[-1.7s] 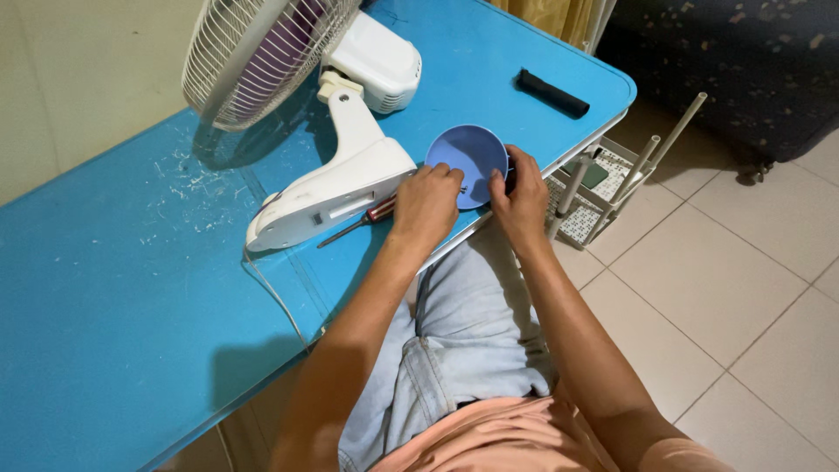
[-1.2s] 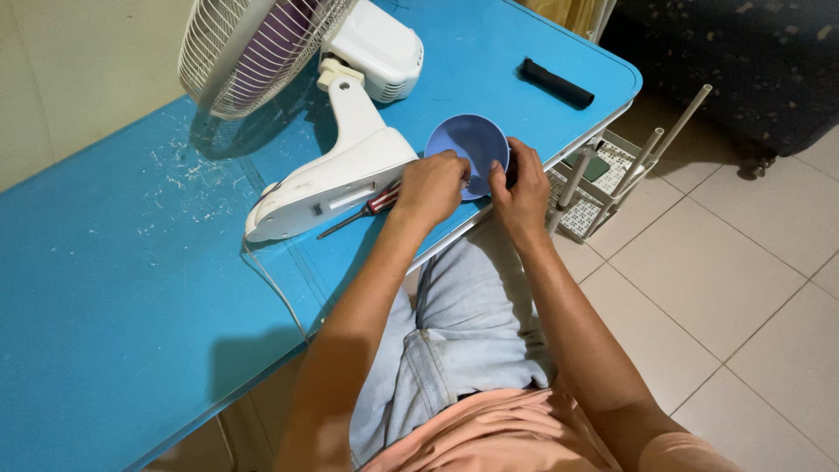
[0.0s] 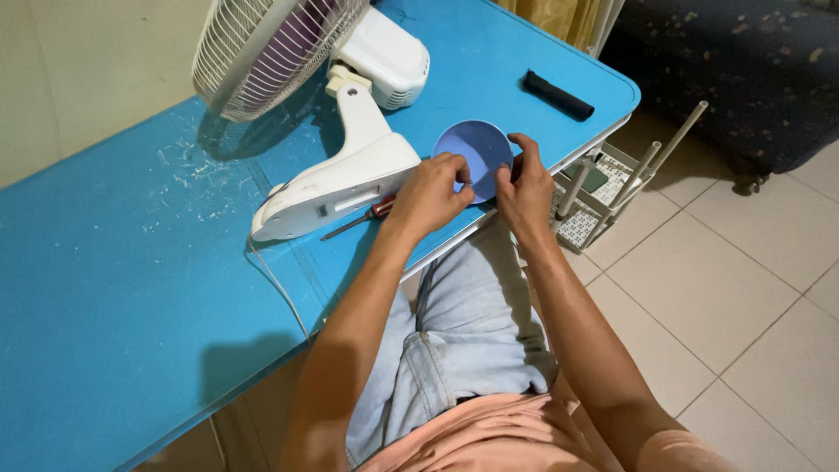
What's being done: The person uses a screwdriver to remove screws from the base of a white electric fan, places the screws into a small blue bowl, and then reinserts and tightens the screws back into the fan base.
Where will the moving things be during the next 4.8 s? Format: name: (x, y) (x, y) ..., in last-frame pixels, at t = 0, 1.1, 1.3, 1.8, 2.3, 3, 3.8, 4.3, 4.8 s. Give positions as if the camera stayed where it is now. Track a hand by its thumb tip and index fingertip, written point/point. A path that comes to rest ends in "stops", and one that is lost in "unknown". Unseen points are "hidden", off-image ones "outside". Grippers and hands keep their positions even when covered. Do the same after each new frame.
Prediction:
left hand: (472, 188)/(465, 178) (424, 198)/(432, 184) (399, 209)/(403, 194) (383, 205)/(380, 184) (382, 203)/(378, 196) (391, 208)/(391, 203) (372, 200)/(368, 190) (358, 191)/(355, 185) (323, 184)/(320, 179)
right hand: (505, 163)/(512, 139) (503, 129)/(520, 131) (522, 138)/(527, 135) (396, 200)/(396, 187) (405, 195)/(403, 186) (397, 212)/(398, 206) (397, 222)/(392, 195) (393, 217)/(391, 202) (383, 217)/(385, 202)

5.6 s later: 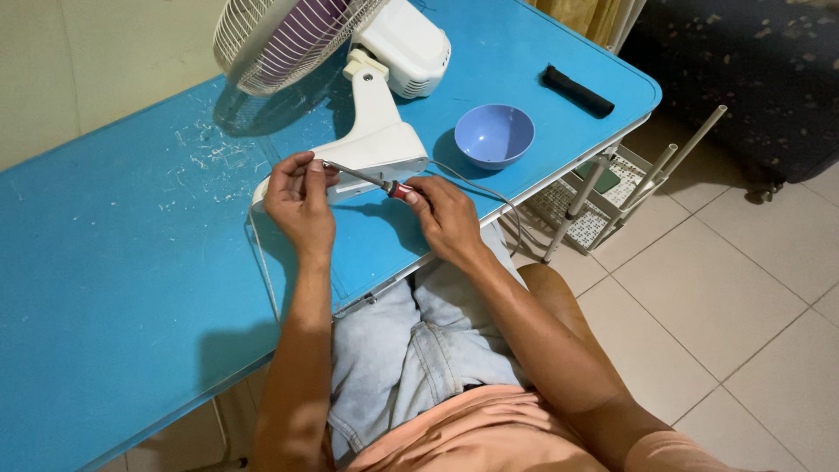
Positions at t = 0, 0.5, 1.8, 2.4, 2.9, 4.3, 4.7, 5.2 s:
screwdriver with stars-and-stripes handle: (399, 190) (399, 191) (397, 194) (399, 196) (398, 195) (410, 184) (415, 181) (422, 176)
small metal screw: (321, 161) (319, 165) (322, 164) (317, 159) (316, 159) (339, 129) (344, 119) (363, 107)
left hand: (315, 162)/(313, 155) (310, 162)/(306, 153) (315, 163)/(323, 158) (324, 165)/(328, 157) (323, 164)/(330, 158) (388, 193)/(383, 186) (374, 186)/(364, 149) (369, 171)/(352, 131)
right hand: (408, 192)/(408, 183) (406, 194)/(407, 186) (406, 201)/(403, 186) (407, 200)/(402, 188) (406, 199)/(403, 188) (419, 189)/(416, 180) (424, 185)/(419, 178) (431, 180)/(427, 173)

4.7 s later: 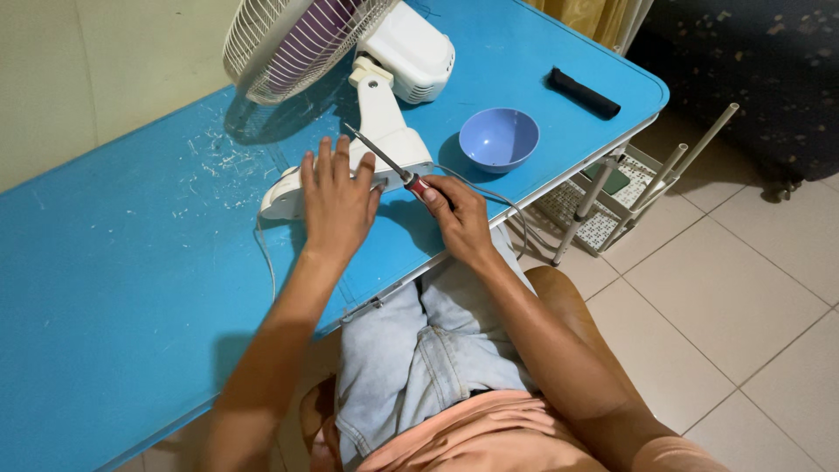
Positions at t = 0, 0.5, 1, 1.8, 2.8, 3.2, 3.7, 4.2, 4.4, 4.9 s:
screwdriver with stars-and-stripes handle: (417, 185) (425, 180) (453, 183) (497, 166) (497, 156) (496, 153) (500, 170) (481, 158) (474, 155) (471, 143)
small metal screw: (347, 126) (366, 113) (411, 105) (438, 97) (437, 98) hidden hidden hidden hidden hidden
left hand: (378, 190)/(367, 154) (373, 176)/(356, 137) (358, 151)/(333, 122) (377, 130)/(350, 109) (391, 136)/(363, 110) (390, 141)/(361, 117) (384, 163)/(358, 131) (375, 158)/(350, 131) (372, 155)/(347, 133) (369, 152)/(342, 130)
right hand: (426, 189)/(422, 182) (434, 184)/(430, 177) (468, 190)/(455, 185) (504, 173)/(506, 165) (505, 166)/(510, 163) (507, 166)/(524, 153) (522, 178)/(527, 169) (507, 170)/(521, 159) (502, 182)/(529, 151) (501, 162)/(517, 137)

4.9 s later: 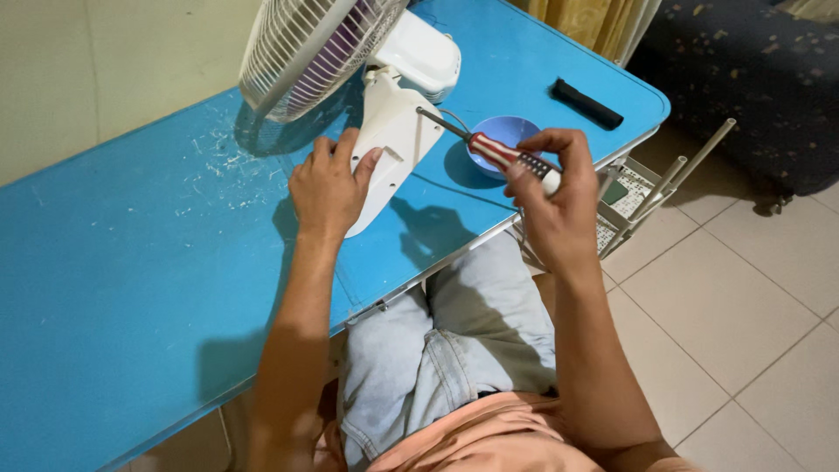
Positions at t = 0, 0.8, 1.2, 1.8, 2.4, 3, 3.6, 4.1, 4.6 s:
left hand: (379, 153)/(354, 131) (379, 153)/(349, 128) (401, 208)/(354, 133) (389, 194)/(374, 129) stops
right hand: (513, 164)/(529, 140) (549, 154)/(547, 153) (544, 155)/(534, 160) (520, 179)/(540, 160) (532, 179)/(547, 162) (518, 182)/(540, 164) (512, 192)/(538, 161) (516, 194)/(536, 165) (517, 189)/(536, 167)

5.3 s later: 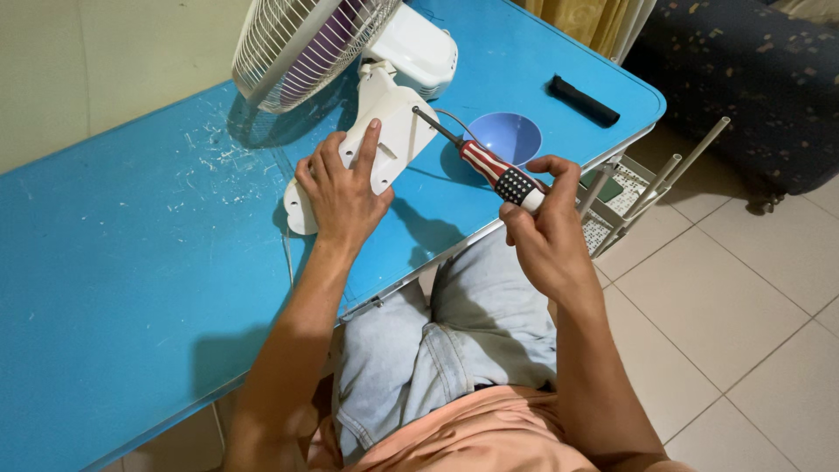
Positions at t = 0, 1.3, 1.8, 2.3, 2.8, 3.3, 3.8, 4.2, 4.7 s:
white electric fan: (366, 87) (364, 86) (364, 86) (359, 85) (351, 87) stops
right hand: (510, 202)/(533, 167) (518, 186)/(538, 161) (521, 183)/(539, 159) (521, 185)/(536, 161) (513, 191)/(534, 162) (510, 192)/(530, 169) (508, 183)/(524, 167) (507, 182)/(522, 169) (498, 200)/(518, 167)

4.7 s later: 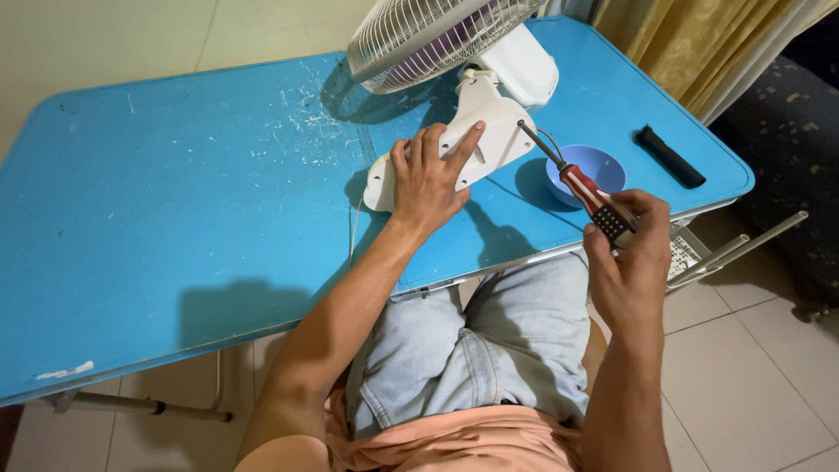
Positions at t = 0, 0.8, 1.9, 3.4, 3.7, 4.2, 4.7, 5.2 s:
right hand: (591, 222)/(621, 195) (592, 208)/(629, 197) (590, 225)/(624, 198) (619, 203)/(630, 193) (609, 221)/(636, 204) (617, 207)/(628, 199) (610, 213)/(628, 192) (609, 216)/(645, 199)

